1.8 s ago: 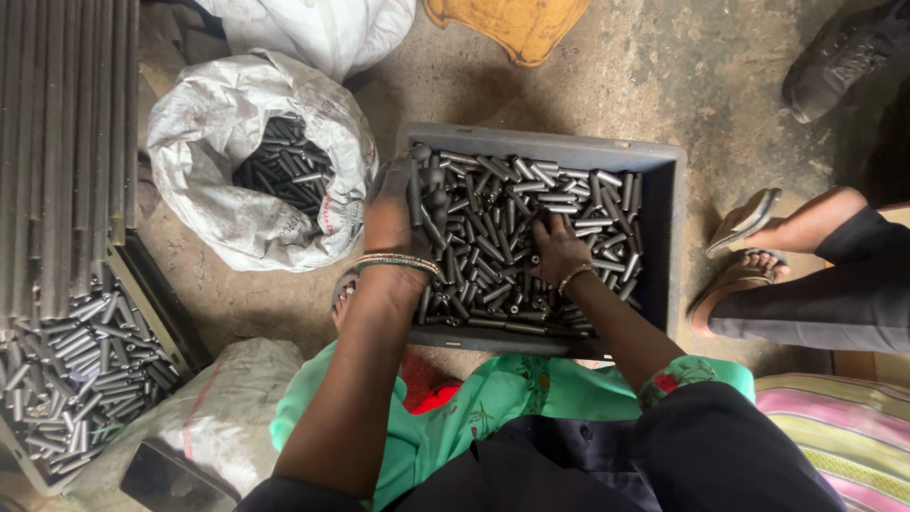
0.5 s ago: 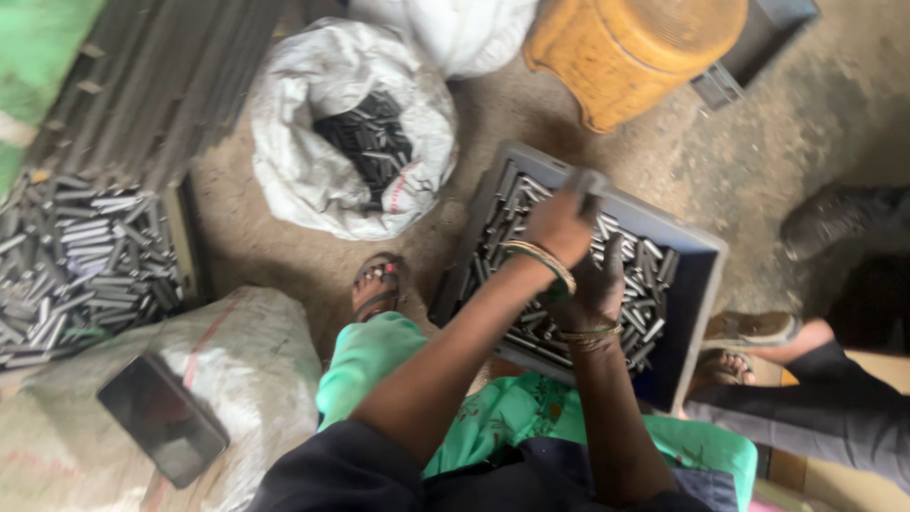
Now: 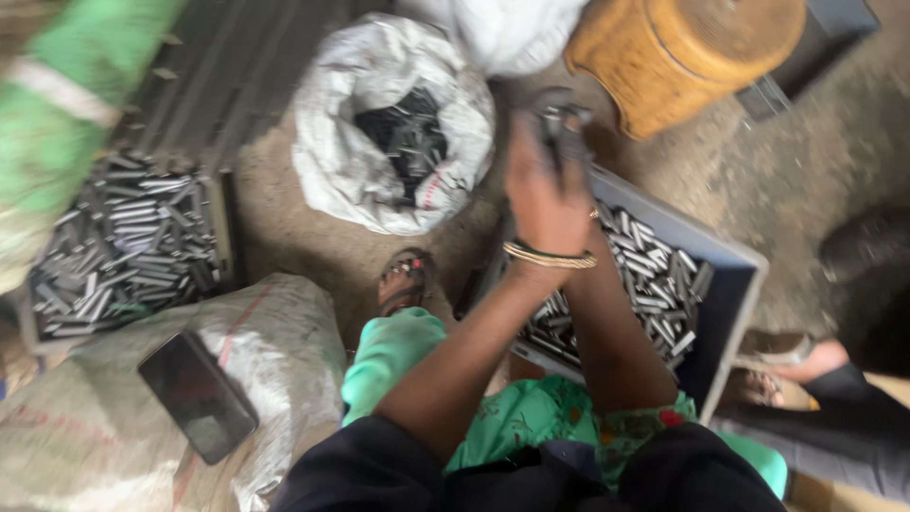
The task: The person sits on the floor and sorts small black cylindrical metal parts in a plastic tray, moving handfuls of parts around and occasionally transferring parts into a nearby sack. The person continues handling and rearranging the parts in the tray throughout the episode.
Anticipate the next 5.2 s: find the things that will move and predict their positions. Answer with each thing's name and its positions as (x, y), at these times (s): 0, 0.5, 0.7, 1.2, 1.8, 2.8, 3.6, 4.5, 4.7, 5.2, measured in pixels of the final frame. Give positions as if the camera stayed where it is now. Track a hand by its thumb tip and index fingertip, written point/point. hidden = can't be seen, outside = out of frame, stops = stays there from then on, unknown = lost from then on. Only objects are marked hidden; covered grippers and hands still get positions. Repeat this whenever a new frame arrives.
handful of dark metal cylinders: (560, 122) (615, 220) (616, 222) hidden hidden hidden hidden hidden hidden hidden
handful of dark metal cylinders: hidden hidden hidden hidden (616, 310) (607, 282) hidden hidden hidden hidden
left hand: (572, 118)/(565, 110) (637, 228)/(620, 213) (631, 232)/(619, 219) (571, 280)/(562, 254) (520, 296)/(515, 288) (630, 312)/(617, 296) (628, 243)/(622, 196) (528, 342)/(539, 284) (529, 313)/(541, 289) (527, 308)/(527, 302)
right hand: (554, 163)/(539, 150) (562, 303)/(614, 261) (543, 272)/(605, 246) (524, 315)/(541, 288) (632, 291)/(614, 273) (624, 272)/(590, 262) (591, 283)/(619, 251) (548, 328)/(573, 307) (559, 329)/(578, 311) (678, 302)/(630, 286)

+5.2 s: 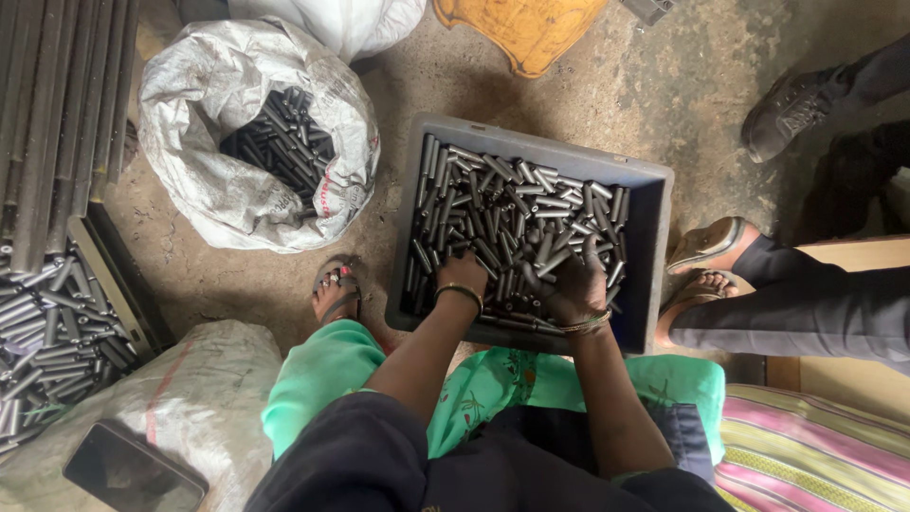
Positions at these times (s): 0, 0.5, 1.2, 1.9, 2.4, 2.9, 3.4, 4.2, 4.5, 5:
handful of dark metal cylinders: (555, 263) (533, 258) hidden hidden hidden hidden hidden hidden hidden hidden
handful of dark metal cylinders: hidden hidden hidden hidden hidden hidden (531, 251) (544, 257) (513, 254) (364, 150)
handful of dark metal cylinders: hidden hidden hidden hidden hidden hidden hidden (519, 221) (507, 224) (453, 154)
left hand: (465, 280)/(465, 274) (509, 226)/(508, 212) (449, 124)/(435, 98) (465, 266)/(459, 241) (463, 296)/(456, 255) (469, 272)/(462, 252) (468, 284)/(465, 266) (524, 221)/(516, 212) (522, 212)/(517, 218) (480, 145)/(450, 142)
right hand: (594, 235)/(548, 231) (572, 226)/(527, 230) (504, 198)/(509, 195) (467, 267)/(506, 221) (466, 259)/(500, 229) (471, 258)/(502, 226) (517, 248)/(518, 237) (585, 224)/(543, 217) (518, 233)/(507, 232) (414, 132)/(391, 107)

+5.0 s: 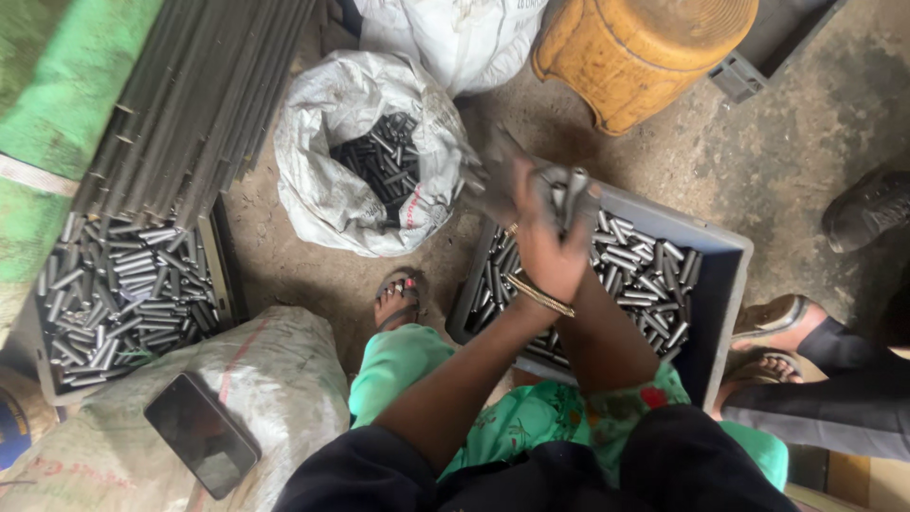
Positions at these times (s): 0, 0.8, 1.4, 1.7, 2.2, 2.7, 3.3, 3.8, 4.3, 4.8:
handful of dark metal cylinders: (566, 192) (546, 193) (540, 202) (531, 187) (543, 183) (493, 147) (455, 146) (484, 156) (497, 153) (501, 153)
handful of dark metal cylinders: hidden hidden hidden (548, 281) (605, 290) (447, 169) hidden hidden hidden hidden
left hand: (594, 188)/(565, 182) (568, 188)/(552, 185) (559, 201)/(546, 194) (550, 189)/(537, 179) (557, 181)/(550, 177) (516, 137)/(495, 128) (481, 131)/(466, 130) (505, 150)/(491, 145) (517, 150)/(505, 146) (522, 147)/(511, 141)
right hand: (525, 169)/(503, 144) (516, 300)/(561, 276) (510, 294)/(550, 272) (524, 293)/(563, 263) (671, 262)/(624, 239) (519, 126)/(509, 148) (568, 354)/(600, 312) (527, 314)/(580, 290) (541, 308)/(576, 295) (626, 293)/(622, 279)

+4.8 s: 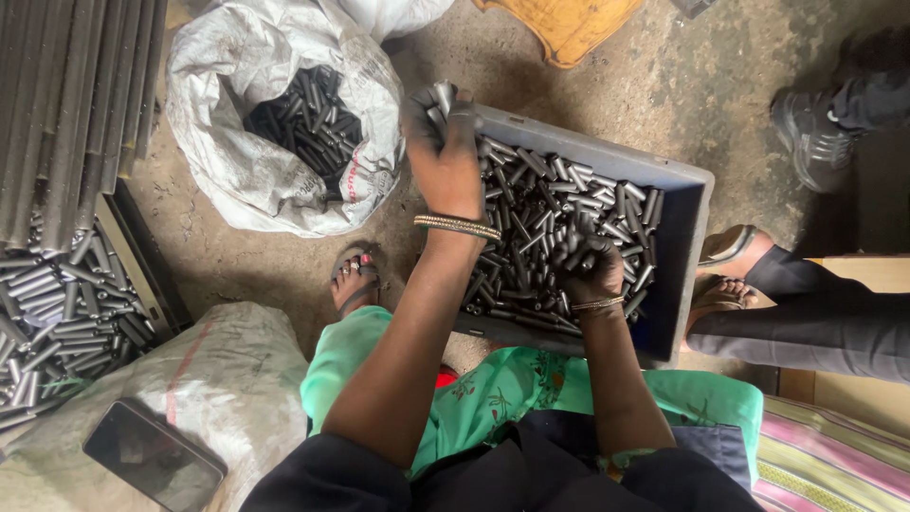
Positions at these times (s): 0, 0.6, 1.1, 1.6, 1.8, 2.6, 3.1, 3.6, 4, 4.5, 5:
handful of dark metal cylinders: (441, 110) (421, 108) (344, 107) (380, 117) (395, 114) (457, 123) (480, 135) (538, 122) (408, 113) (533, 162) hidden
handful of dark metal cylinders: (577, 247) (565, 230) hidden hidden hidden hidden hidden hidden hidden hidden hidden
handful of dark metal cylinders: hidden hidden hidden hidden (607, 271) (601, 251) (601, 234) hidden hidden hidden hidden
left hand: (464, 101)/(450, 94) (437, 94)/(426, 94) (357, 79)/(342, 76) (389, 94)/(378, 96) (407, 96)/(391, 97) (470, 108)/(455, 110) (496, 127)/(486, 115) (535, 144)/(539, 90) (418, 93)/(416, 70) (549, 152)/(546, 138) (554, 251)/(547, 248)
right hand: (590, 241)/(586, 227) (620, 197)/(558, 180) (429, 122)/(431, 96) (568, 283)/(635, 258) (550, 273)/(611, 249) (654, 235)/(619, 214) (672, 225)/(604, 198) (513, 122)/(470, 107) (530, 153)/(522, 146) (542, 266)/(597, 220) (540, 263)/(577, 243)

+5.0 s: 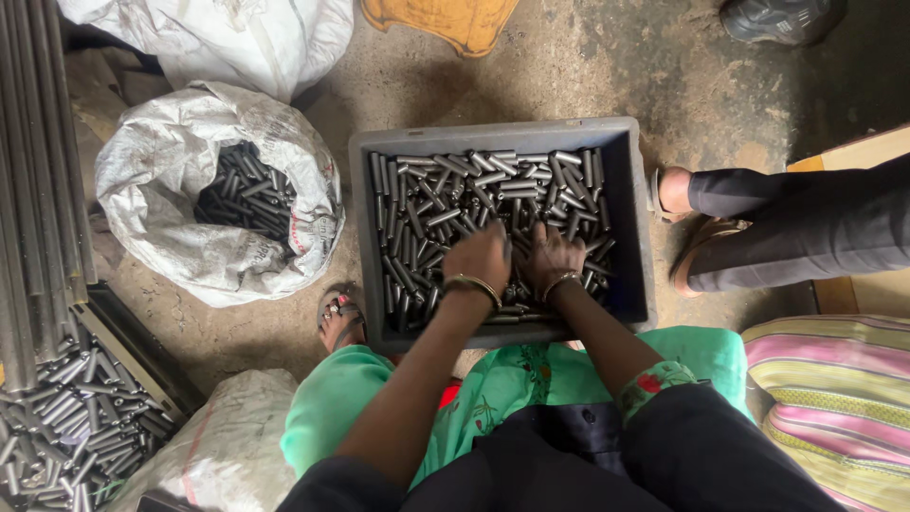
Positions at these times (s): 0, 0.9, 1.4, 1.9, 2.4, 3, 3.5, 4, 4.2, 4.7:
handful of dark metal cylinders: hidden (536, 223) (396, 160) (197, 195) hidden hidden hidden hidden hidden hidden
handful of dark metal cylinders: hidden hidden hidden hidden hidden hidden (510, 235) (546, 228) (539, 234) (513, 195)
handful of dark metal cylinders: hidden hidden hidden hidden hidden hidden hidden (460, 212) (413, 218) (368, 159)
left hand: (502, 243)/(497, 241) (496, 291)/(498, 282) (510, 220)/(513, 212) (285, 163)/(249, 129) (465, 245)/(458, 235) (461, 262)/(456, 250) (475, 273)/(467, 275) (471, 203)/(466, 208) (416, 195)/(426, 219) (376, 149)/(372, 152)
right hand: (506, 254)/(539, 223) (588, 185)/(533, 184) (458, 99)/(397, 121) (310, 62)/(309, 66) (532, 239)/(591, 199) (488, 245)/(526, 207) (490, 244)/(522, 209) (600, 194)/(544, 190) (595, 203)/(530, 197) (559, 151)/(489, 150)

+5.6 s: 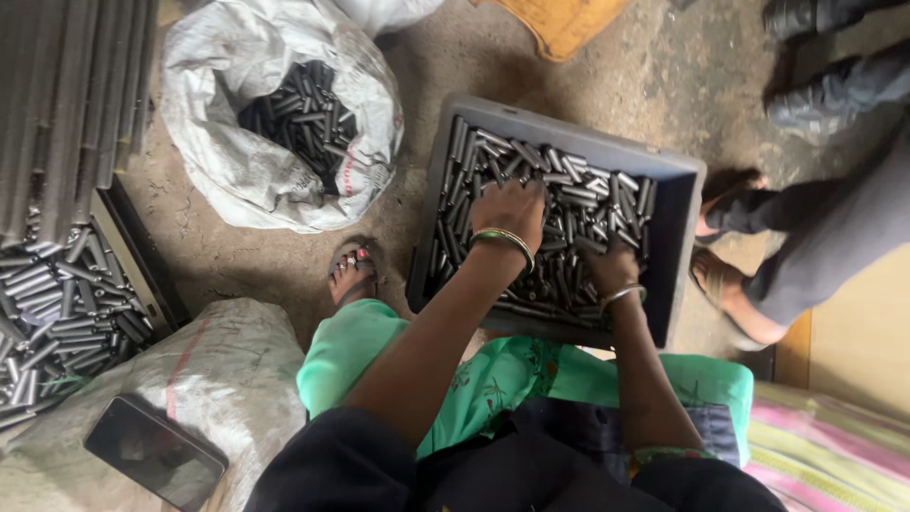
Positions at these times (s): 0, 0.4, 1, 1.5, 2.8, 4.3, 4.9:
handful of dark metal cylinders: hidden hidden hidden hidden (404, 85) (218, 103) (353, 152)
left hand: (530, 224)/(524, 201) (493, 254)/(487, 239) (491, 238)/(486, 235) (503, 254)/(487, 257) (425, 73)/(426, 59) (214, 58)/(180, 36) (380, 148)/(348, 122)
right hand: (574, 244)/(607, 234) (503, 247)/(556, 212) (508, 256)/(532, 227) (523, 246)/(534, 238) (538, 163)/(536, 170) (427, 101)/(451, 57) (624, 311)/(628, 288)

